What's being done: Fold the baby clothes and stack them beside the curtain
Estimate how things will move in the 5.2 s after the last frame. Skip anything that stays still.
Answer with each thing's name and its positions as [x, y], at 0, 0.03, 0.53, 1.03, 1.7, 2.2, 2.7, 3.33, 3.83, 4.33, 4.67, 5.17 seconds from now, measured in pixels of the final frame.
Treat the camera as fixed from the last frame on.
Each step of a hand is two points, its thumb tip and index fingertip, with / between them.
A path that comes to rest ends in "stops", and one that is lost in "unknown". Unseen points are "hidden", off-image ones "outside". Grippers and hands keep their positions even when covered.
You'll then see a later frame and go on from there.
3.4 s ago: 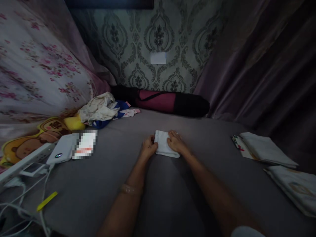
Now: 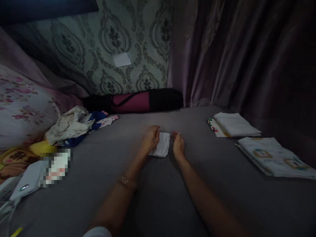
folded white baby garment: [160, 144] [160, 144] [154, 142] [158, 143] [154, 143] [148, 145] [153, 143] [215, 130] [246, 118] [239, 118] [236, 119] [233, 120]
left hand: [159, 131]/[160, 128] [161, 132]/[162, 128] [170, 143]/[167, 134] [151, 136]/[151, 130] [148, 136]/[145, 138] [152, 139]/[149, 135] [154, 140]/[156, 136] [158, 142]/[159, 139] [157, 144]/[158, 140] [157, 143]/[157, 140] [157, 144]/[157, 140] [155, 141]/[154, 138]

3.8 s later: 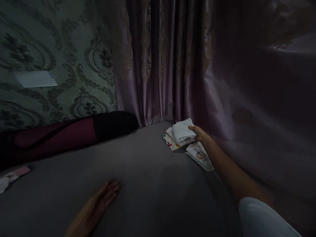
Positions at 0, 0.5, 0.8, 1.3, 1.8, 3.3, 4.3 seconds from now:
folded white baby garment: [184, 130] [181, 131] [179, 132] stops
left hand: [110, 188]/[112, 181] [110, 187]/[111, 180] [110, 187]/[111, 181] [106, 185]/[105, 180] [103, 184]/[100, 184] outside outside

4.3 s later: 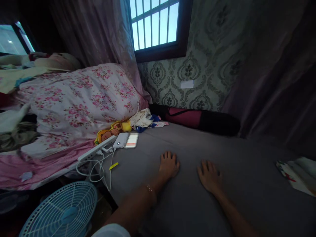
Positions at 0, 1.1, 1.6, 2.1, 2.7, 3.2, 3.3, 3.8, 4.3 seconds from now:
cream patterned long-sleeve baby shirt: [141, 117] [141, 117] [141, 117] [148, 118] [163, 120] [192, 143] [193, 147] [208, 158] [215, 160]
left hand: [180, 161]/[175, 155] [156, 136]/[156, 138] [136, 121]/[132, 122] unknown
right hand: [199, 168]/[202, 162] [200, 173]/[203, 166] [200, 173]/[201, 167] [200, 170]/[204, 164] [199, 170]/[203, 164] [201, 144]/[201, 139] [204, 144]/[203, 142] [234, 143]/[229, 145] [251, 142]/[245, 143]

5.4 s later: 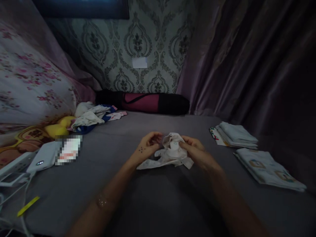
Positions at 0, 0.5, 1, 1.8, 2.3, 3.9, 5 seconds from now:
cream patterned long-sleeve baby shirt: [171, 151] [179, 163] [192, 158] [164, 157] [166, 152] [167, 119] [170, 112]
left hand: [161, 148]/[166, 137] [175, 173]/[176, 144] [156, 135]/[157, 134] [144, 134]/[145, 124] [144, 122]/[141, 124] [152, 94]/[149, 97] [148, 81]/[147, 83]
right hand: [177, 143]/[171, 139] [182, 139]/[179, 137] [200, 131]/[193, 129] [187, 135]/[186, 135] [192, 128]/[188, 128] [192, 102]/[193, 103] [199, 84]/[198, 86]

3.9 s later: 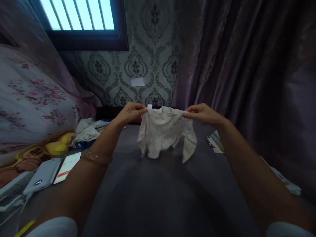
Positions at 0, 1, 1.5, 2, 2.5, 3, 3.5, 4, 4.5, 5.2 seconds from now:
cream patterned long-sleeve baby shirt: [164, 130] [166, 123] [166, 123] [166, 130] [164, 141] [158, 170] [158, 169] [158, 164] stops
left hand: [150, 109]/[147, 111] [146, 99]/[145, 100] [145, 104]/[145, 105] [143, 104]/[145, 105] [131, 109]/[134, 108] [138, 126]/[138, 128] [143, 140]/[144, 143] [145, 137]/[145, 137] [154, 137]/[152, 137] [152, 135]/[150, 136]
right hand: [183, 114]/[185, 115] [188, 99]/[188, 100] [187, 106]/[186, 106] [190, 105]/[187, 106] [198, 112]/[194, 109] [179, 127]/[181, 131] [171, 141]/[173, 142] [171, 138]/[172, 138] [165, 138]/[164, 137] [166, 135]/[167, 136]

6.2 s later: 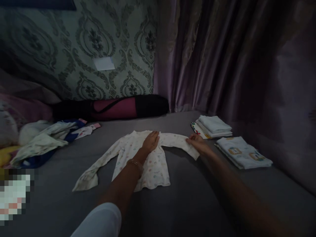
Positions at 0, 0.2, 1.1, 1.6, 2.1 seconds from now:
left hand: [158, 137]/[159, 133] [160, 139]/[159, 133] [163, 142]/[161, 135] [160, 144]/[160, 135] [162, 142]/[160, 135]
right hand: [186, 138]/[188, 138] [191, 137]/[191, 134] [201, 140]/[198, 137] [158, 137]/[159, 133] [170, 142]/[173, 137]

